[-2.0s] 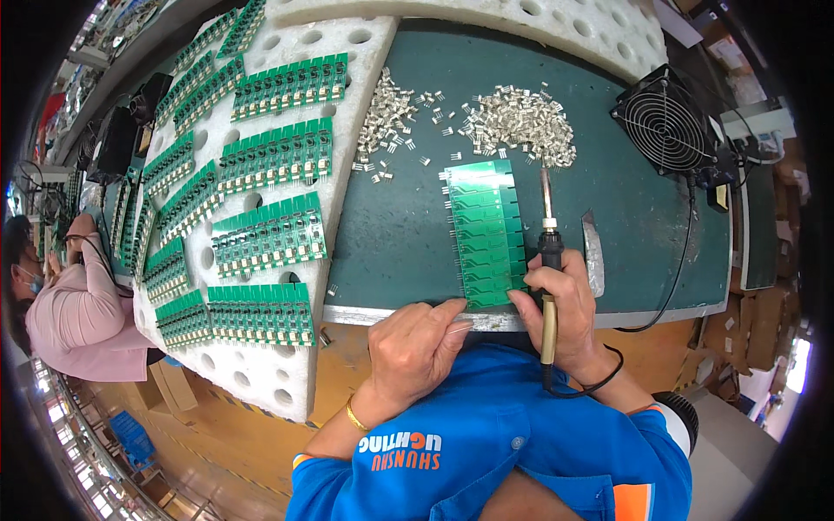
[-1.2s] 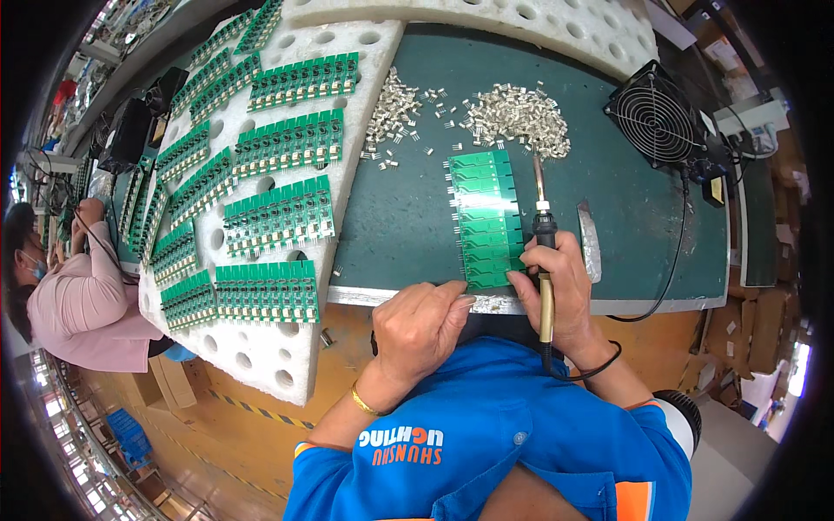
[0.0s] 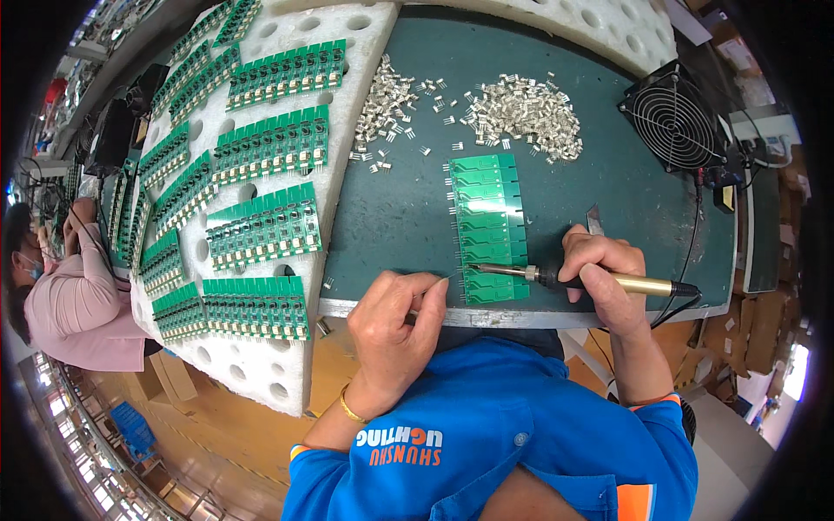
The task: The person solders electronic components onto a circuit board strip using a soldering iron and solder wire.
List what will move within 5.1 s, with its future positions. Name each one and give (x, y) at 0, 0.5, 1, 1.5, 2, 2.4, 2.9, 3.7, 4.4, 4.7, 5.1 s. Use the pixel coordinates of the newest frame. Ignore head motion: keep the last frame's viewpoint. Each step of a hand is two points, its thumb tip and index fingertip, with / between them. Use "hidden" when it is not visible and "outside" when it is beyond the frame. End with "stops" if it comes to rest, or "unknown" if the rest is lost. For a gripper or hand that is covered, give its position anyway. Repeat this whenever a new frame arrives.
soldering iron with gold and black handle: (573, 280) (571, 279) (570, 280) (587, 277) (542, 255) (536, 254) (539, 260) (571, 212) outside outside (329, 21)
thin solder wire: (455, 274) (454, 273) (454, 273) (445, 271) (439, 270) (447, 272) (444, 281) (437, 282) (454, 289) (457, 297) (464, 291)
green circuit board strip: (490, 227) (490, 227) (490, 227) (490, 227) (490, 228) (484, 226) (486, 227) (476, 210) outside outside outside
left hand: (438, 282)/(434, 285) (439, 281)/(436, 284) (439, 283)/(436, 286) (433, 280)/(427, 283) (425, 280)/(416, 285) (436, 280)/(425, 285) (445, 283)/(432, 287) (443, 282)/(428, 287) (447, 295)/(434, 297) (448, 304)/(433, 304) (457, 298)/(442, 300)
right hand: (582, 272)/(563, 275) (578, 267)/(562, 275) (575, 272)/(561, 276) (606, 283)/(577, 272) (501, 303)/(525, 264) (498, 296)/(518, 266) (500, 295)/(519, 271) (531, 237)/(558, 211) outside outside (323, 54)/(311, 25)

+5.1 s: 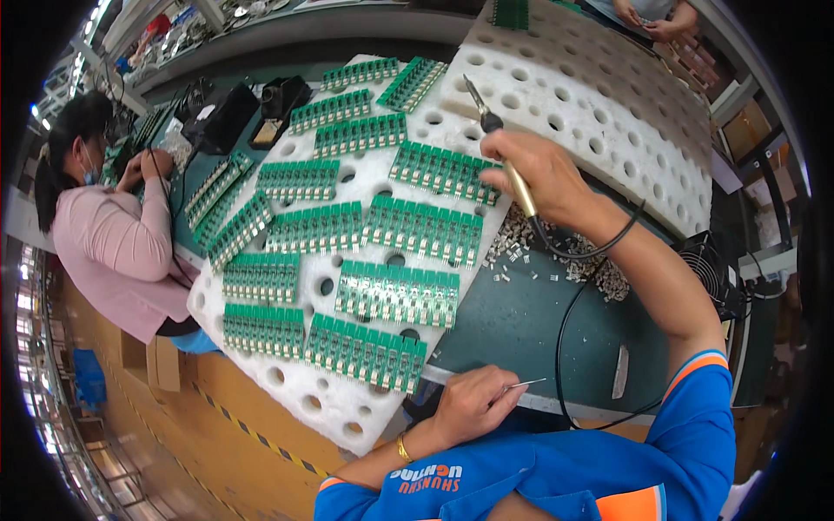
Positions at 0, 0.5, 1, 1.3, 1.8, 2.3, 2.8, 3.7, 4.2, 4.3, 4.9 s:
soldering iron with gold and black handle: (503, 150) (486, 163) (545, 177) (609, 256) (624, 356) (628, 376) (622, 367) (644, 370) (657, 376) (653, 378) (620, 386)
thin solder wire: (530, 382) (532, 381) (527, 360) (493, 308) (502, 327) (512, 347) (514, 337) (510, 327) (551, 395) (552, 408) (541, 428)
green circuit board strip: (446, 172) (443, 174) (492, 200) (542, 273) (560, 362) (569, 375) (565, 366) (544, 331) (560, 360) (560, 365) (547, 363)
left hand: (523, 386)/(514, 386) (523, 385)/(514, 384) (521, 371)/(511, 369) (471, 315)/(495, 325) (466, 336)/(472, 353) (504, 350)/(499, 357) (512, 344)/(500, 355) (506, 343)/(498, 353) (529, 390)/(546, 393) (527, 401)/(548, 400) (528, 419)/(539, 414)
right hand: (488, 173)/(490, 146) (485, 212)/(473, 168) (530, 235)/(529, 179) (580, 319)/(595, 260) (590, 410)/(609, 383) (591, 418)/(614, 398) (583, 406)/(610, 388) (599, 399)/(632, 384) (609, 400)/(644, 389) (604, 403)/(639, 391) (575, 415)/(604, 400)

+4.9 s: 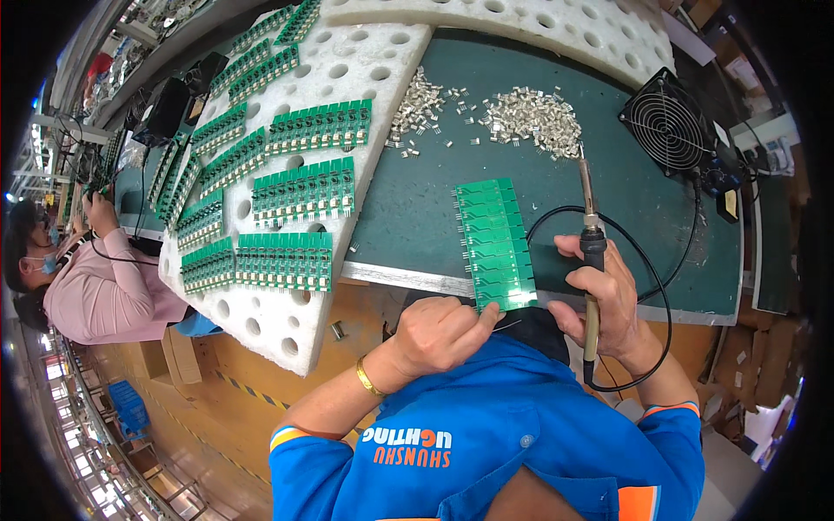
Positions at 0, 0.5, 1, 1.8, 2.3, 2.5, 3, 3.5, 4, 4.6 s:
soldering iron with gold and black handle: (593, 258) (587, 260) (579, 245) (538, 223) (535, 228) (537, 229) (533, 230) (532, 228) (531, 230) (524, 241)
thin solder wire: (506, 326) (508, 314) (442, 230) (450, 202) (452, 204) (453, 204) stops
left hand: (489, 317)/(496, 306) (487, 315)/(494, 305) (432, 244)/(429, 246) (440, 212)/(434, 213) (439, 215)/(435, 215) (439, 215)/(435, 216) (443, 215)/(439, 213) stops
right hand: (546, 304)/(571, 275) (543, 303)/(565, 273) (590, 324)/(574, 245) (533, 228)/(528, 223) (524, 234)/(524, 228) (524, 235)/(524, 229) (519, 242)/(522, 230) (522, 245)/(522, 229) (523, 249)/(521, 229) (507, 279)/(515, 242)

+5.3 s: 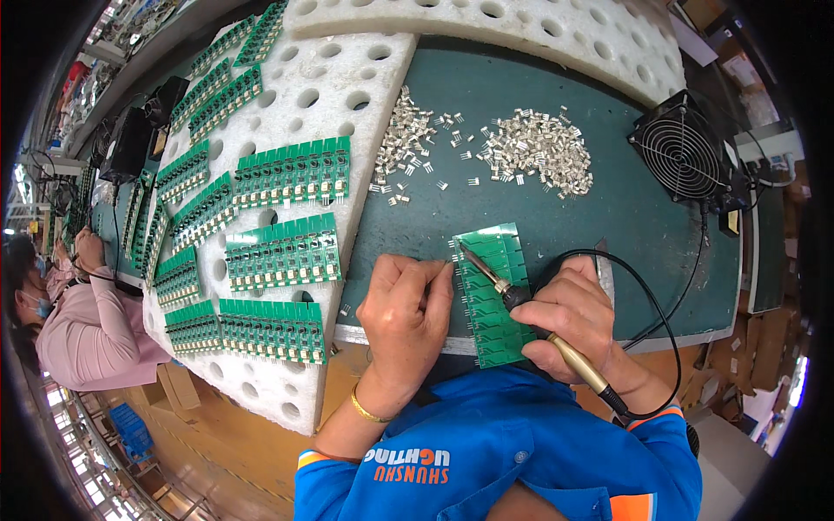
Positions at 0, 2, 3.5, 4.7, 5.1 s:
soldering iron with gold and black handle: (529, 313) (536, 313) (535, 321) (540, 329) (539, 329)
thin solder wire: (456, 258) (453, 269) (457, 273) stops
left hand: (444, 268)/(440, 267) (439, 282)/(437, 281) (443, 282)/(439, 282) (442, 290)/(432, 301) (446, 287)/(437, 298)
right hand: (511, 355)/(521, 311) (525, 343)/(528, 306) (518, 355)/(528, 316) (527, 361)/(533, 322) (524, 357)/(531, 321)

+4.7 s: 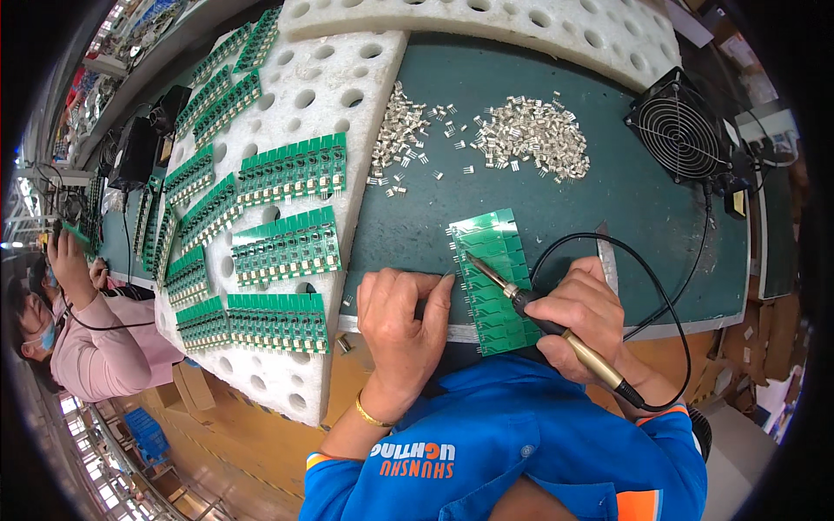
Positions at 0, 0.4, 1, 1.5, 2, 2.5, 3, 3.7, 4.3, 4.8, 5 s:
thin solder wire: (459, 268) (460, 267) (462, 268) (464, 267) (467, 268) (467, 269) (467, 270) (455, 278) (455, 282) (461, 285) (462, 286)
left hand: (443, 280)/(433, 290) (447, 276)/(438, 287) (449, 279)/(443, 290) (452, 277)/(446, 288) (455, 277)/(449, 290) (456, 278)/(451, 291) (457, 280)/(452, 291) (452, 290)/(441, 300) (449, 299)/(442, 303) (454, 299)/(450, 303) (457, 299)/(453, 302)
right hand: (527, 347)/(533, 308) (524, 344)/(531, 307) (523, 343)/(530, 309) (525, 344)/(531, 307) (523, 347)/(530, 310) (519, 357)/(529, 316) (514, 366)/(526, 323) (525, 366)/(535, 326) (525, 359)/(535, 324) unknown

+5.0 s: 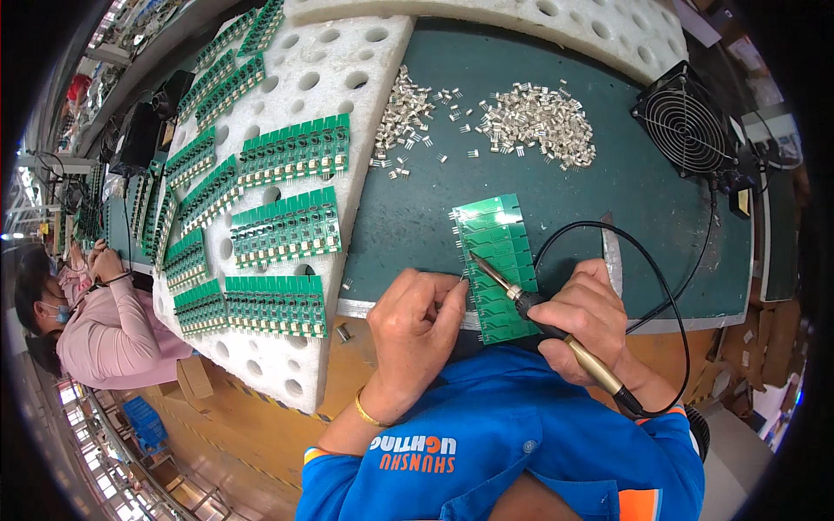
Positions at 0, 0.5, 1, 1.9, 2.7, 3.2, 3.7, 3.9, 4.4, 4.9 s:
soldering iron with gold and black handle: (544, 316) (543, 315) (542, 316) (541, 326) (538, 330) (548, 320) (552, 314) (554, 317) (558, 324) (558, 334)
thin solder wire: (464, 271) (464, 271) (465, 273) (466, 277) (466, 278) (457, 272) (450, 272) (448, 271) (430, 274) (454, 282)
left hand: (458, 284)/(454, 287) (457, 283)/(453, 288) (458, 283)/(454, 289) (459, 287)/(455, 292) (461, 290)/(457, 294) (450, 285)/(446, 290) (446, 285)/(438, 291) (446, 285)/(435, 292) (410, 286)/(412, 291) (445, 294)/(437, 298)

